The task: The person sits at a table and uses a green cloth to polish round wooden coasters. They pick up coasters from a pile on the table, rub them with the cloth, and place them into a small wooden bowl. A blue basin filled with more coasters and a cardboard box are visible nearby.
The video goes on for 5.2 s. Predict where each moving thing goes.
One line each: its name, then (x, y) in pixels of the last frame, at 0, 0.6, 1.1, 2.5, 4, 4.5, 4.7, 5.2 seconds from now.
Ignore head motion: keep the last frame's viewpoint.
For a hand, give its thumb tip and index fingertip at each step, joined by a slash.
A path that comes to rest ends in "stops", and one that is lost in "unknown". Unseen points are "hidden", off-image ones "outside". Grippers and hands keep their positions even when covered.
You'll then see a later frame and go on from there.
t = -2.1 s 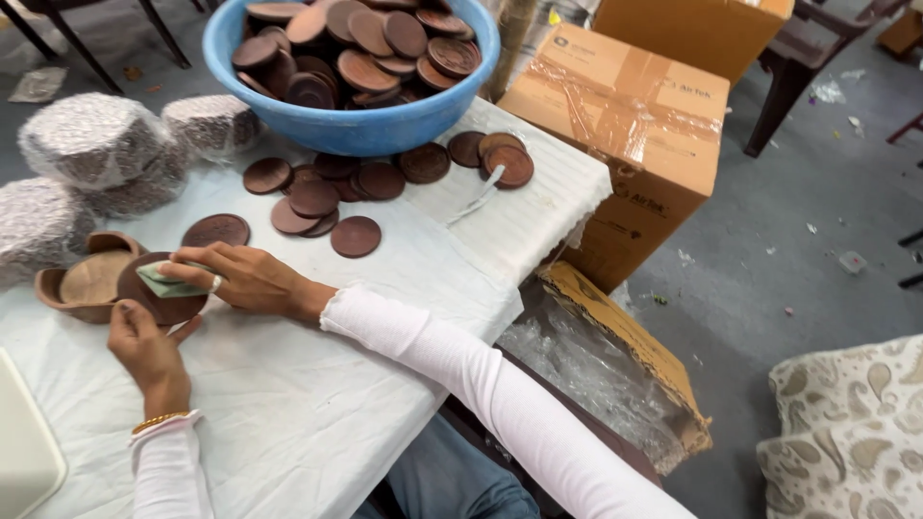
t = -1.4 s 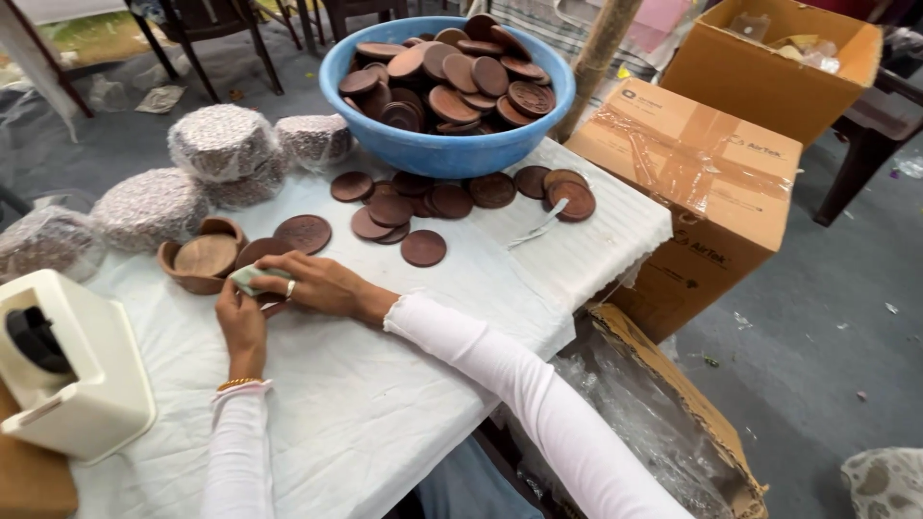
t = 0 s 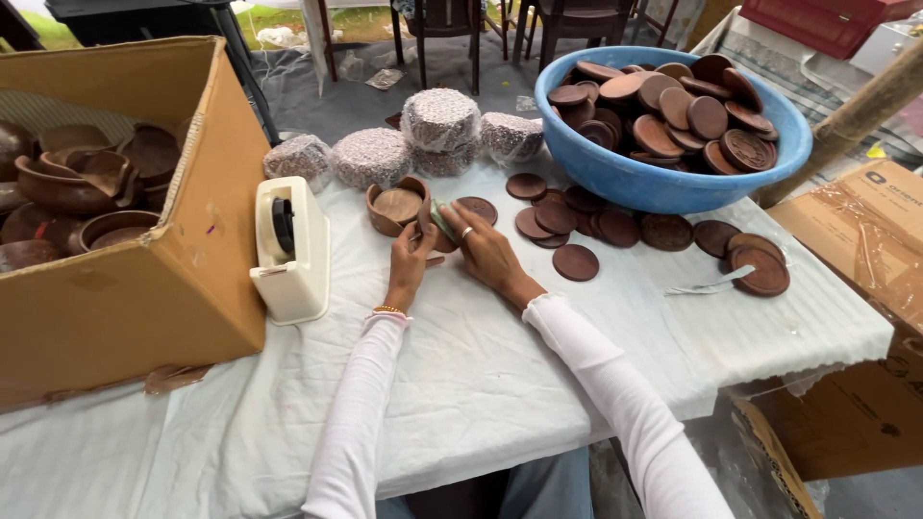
small green cloth: (444, 222) (430, 228) (428, 230) (468, 223) (466, 223) (459, 221) (442, 218) (460, 226)
left hand: (435, 227)/(435, 222) (457, 261)/(445, 235) (452, 259)/(443, 239) (453, 246)/(446, 233) (444, 245)/(438, 230) stops
right hand: (462, 238)/(444, 204) (439, 255)/(421, 222) (440, 250)/(417, 227) (469, 227)/(464, 203) (463, 226)/(465, 200) (467, 227)/(458, 200) (457, 232)/(446, 207) (460, 232)/(462, 206)

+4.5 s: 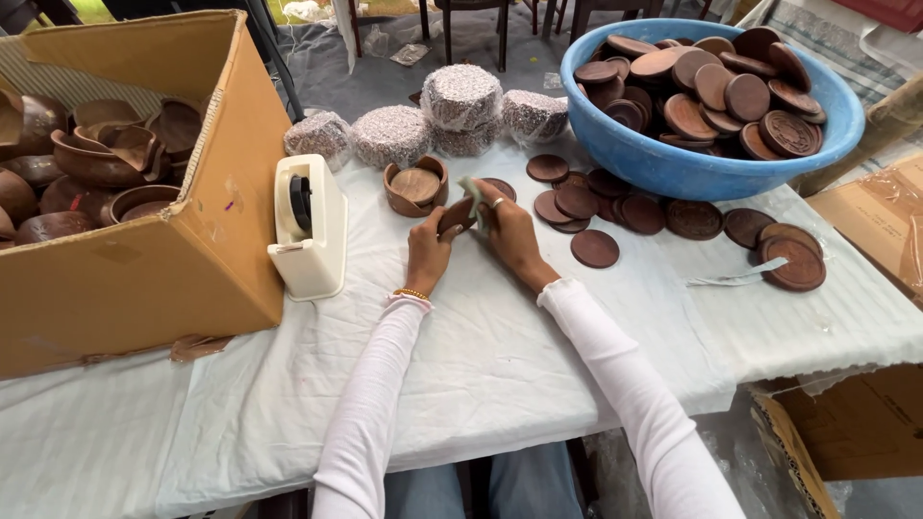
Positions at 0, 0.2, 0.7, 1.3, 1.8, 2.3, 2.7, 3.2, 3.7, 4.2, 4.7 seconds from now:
small green cloth: (475, 199) (456, 196) (475, 204) (461, 194) (437, 207) (464, 202) (477, 207) (462, 191) (447, 212) (477, 205) (451, 191)
right hand: (482, 205)/(474, 177) (472, 210)/(461, 184) (476, 210)/(478, 183) (469, 209)/(462, 175) (452, 227)/(433, 203) (480, 210)/(466, 190) (483, 205)/(479, 188) (470, 211)/(466, 178) (467, 224)/(443, 203) (484, 210)/(483, 187) (463, 222)/(451, 181)

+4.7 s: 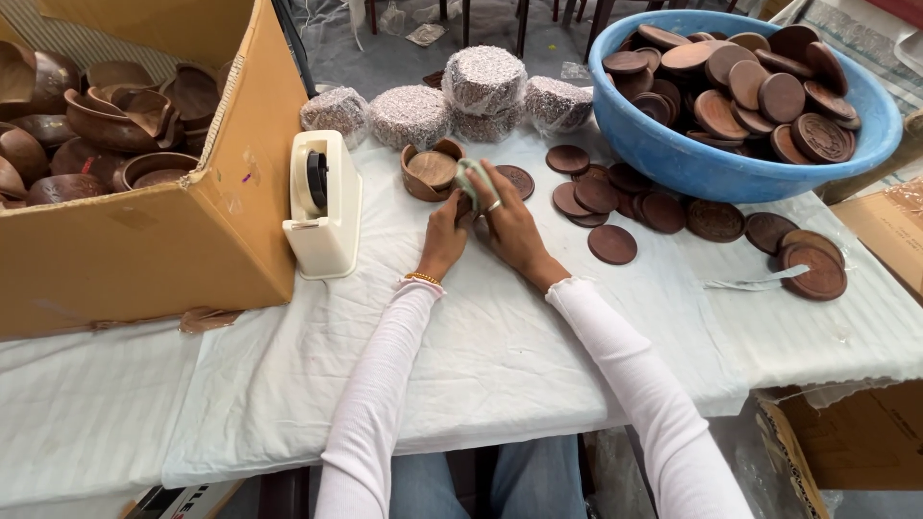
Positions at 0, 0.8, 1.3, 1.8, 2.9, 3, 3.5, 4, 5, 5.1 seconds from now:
small green cloth: (469, 179) (484, 187) (486, 186) (488, 194) (459, 198) (472, 186) (450, 200) (488, 184) (470, 185) (482, 177)
right hand: (479, 211)/(470, 168) (494, 205)/(489, 162) (495, 206)/(492, 162) (497, 216)/(496, 163) (472, 217)/(453, 193) (475, 210)/(471, 172) (474, 218)/(443, 201) (502, 206)/(487, 173) (470, 220)/(466, 176) (494, 205)/(487, 164)

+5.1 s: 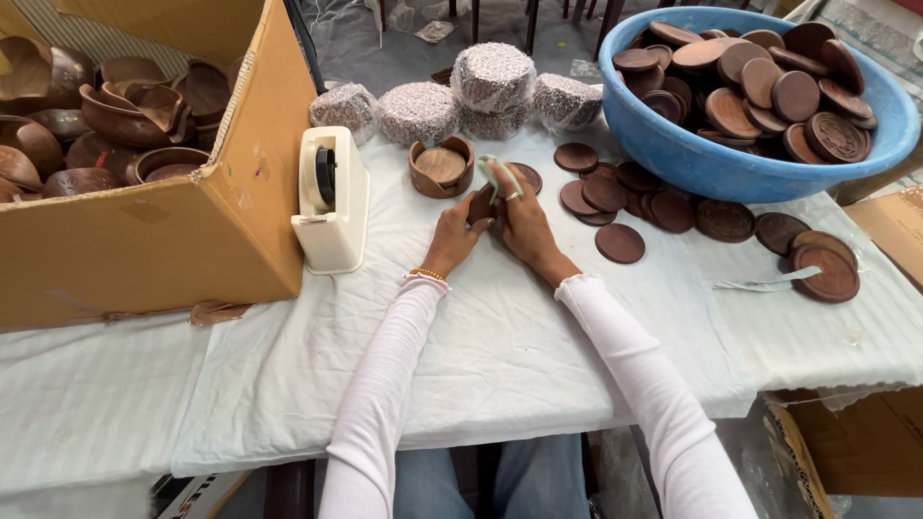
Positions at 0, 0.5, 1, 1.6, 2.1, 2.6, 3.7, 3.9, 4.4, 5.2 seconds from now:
round dark wooden coaster: (482, 203) (475, 202) (475, 205) (480, 203) (478, 205) (477, 205) (464, 185) (476, 193) (472, 187) (476, 201)
small green cloth: (489, 173) (477, 178) (475, 177) (491, 173) (484, 173) (473, 174) (468, 180) (454, 182) (458, 181) (473, 173)
left hand: (489, 219)/(483, 191) (457, 188)/(478, 187) (459, 189)/(477, 194) (464, 190)/(481, 192) (465, 191)/(480, 190) (459, 187)/(476, 189) (443, 182)/(466, 181) (460, 188)/(475, 186) (452, 184)/(472, 187) (467, 188)/(481, 197)
right hand: (501, 202)/(494, 160) (487, 206)/(476, 170) (468, 228)/(475, 175) (476, 214)/(492, 163) (469, 223)/(484, 168) (464, 229)/(475, 170) (463, 242)/(471, 178) (461, 251)/(461, 185) (459, 258)/(459, 190) (458, 236)/(479, 169)

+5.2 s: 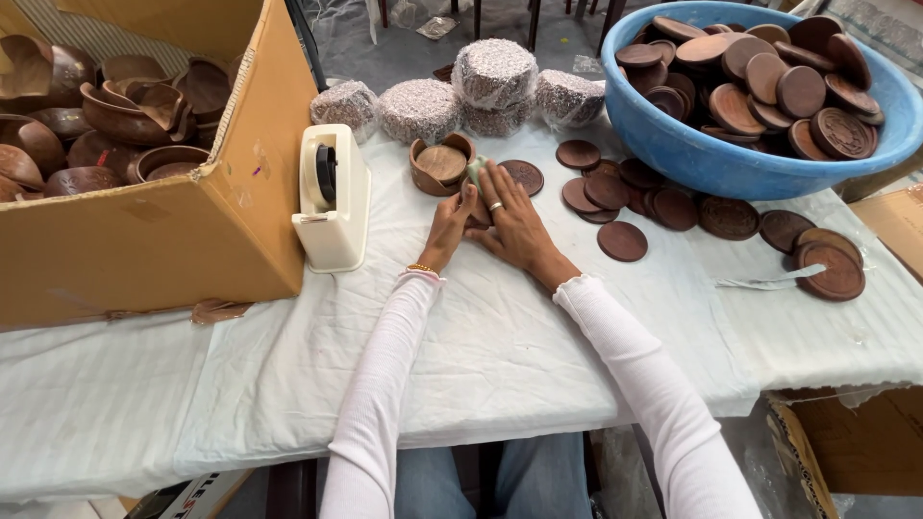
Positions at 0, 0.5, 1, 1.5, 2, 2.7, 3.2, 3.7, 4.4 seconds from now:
round dark wooden coaster: (480, 200) (479, 206) (499, 171) (487, 186) (485, 194) (489, 195) (491, 199) (498, 195) (488, 191)
small green cloth: (477, 172) (469, 171) (531, 194) (546, 163) (496, 167) (496, 178) (493, 183) (510, 174) (499, 181)
left hand: (470, 186)/(485, 196) (463, 189)/(482, 199) (488, 194)/(465, 170) (471, 188)/(471, 184) (462, 188)/(469, 180) (469, 190)/(474, 184) (470, 193)/(472, 185) (488, 213)/(478, 181) (481, 210)/(474, 176)
right hand: (462, 236)/(483, 167) (460, 239)/(474, 171) (507, 188)/(509, 174) (541, 177)/(553, 141) (510, 210)/(487, 165) (515, 208)/(492, 176) (505, 197)/(492, 184) (522, 196)/(510, 167) (512, 200)/(498, 178)

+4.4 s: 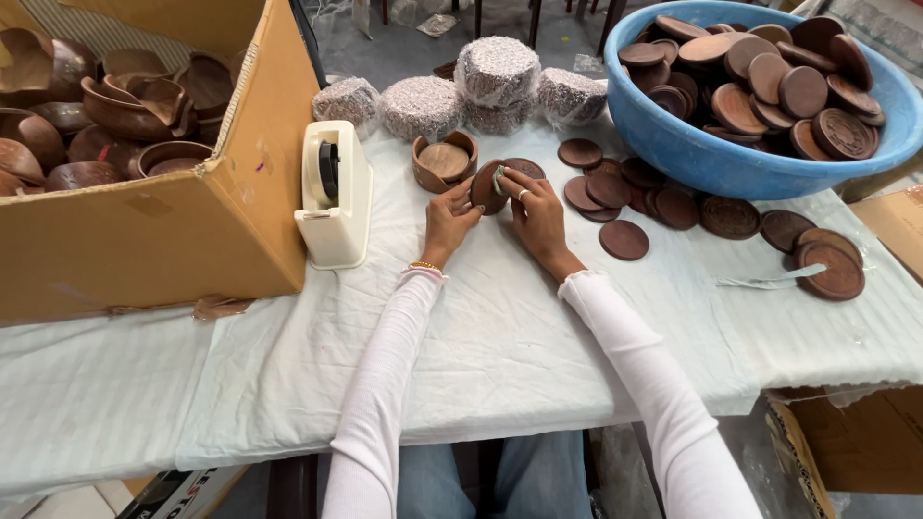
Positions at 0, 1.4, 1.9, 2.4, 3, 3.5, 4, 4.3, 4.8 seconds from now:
small green cloth: (500, 179) (501, 188) (501, 190) (514, 184) (484, 202) (493, 189) (499, 186) (526, 185) (518, 189)
left hand: (482, 208)/(475, 173) (487, 213)/(481, 177) (493, 215)/(490, 178) (494, 216)/(491, 180) (490, 217)/(490, 182) (495, 215)/(491, 182) (495, 216)/(491, 180) stops
right hand: (513, 198)/(499, 175) (512, 197)/(499, 179) (504, 199)/(503, 184) (514, 189)/(517, 170) (485, 215)/(486, 202) (498, 204)/(492, 188) (508, 199)/(502, 183) (523, 179)/(529, 166) (517, 184)/(519, 174)

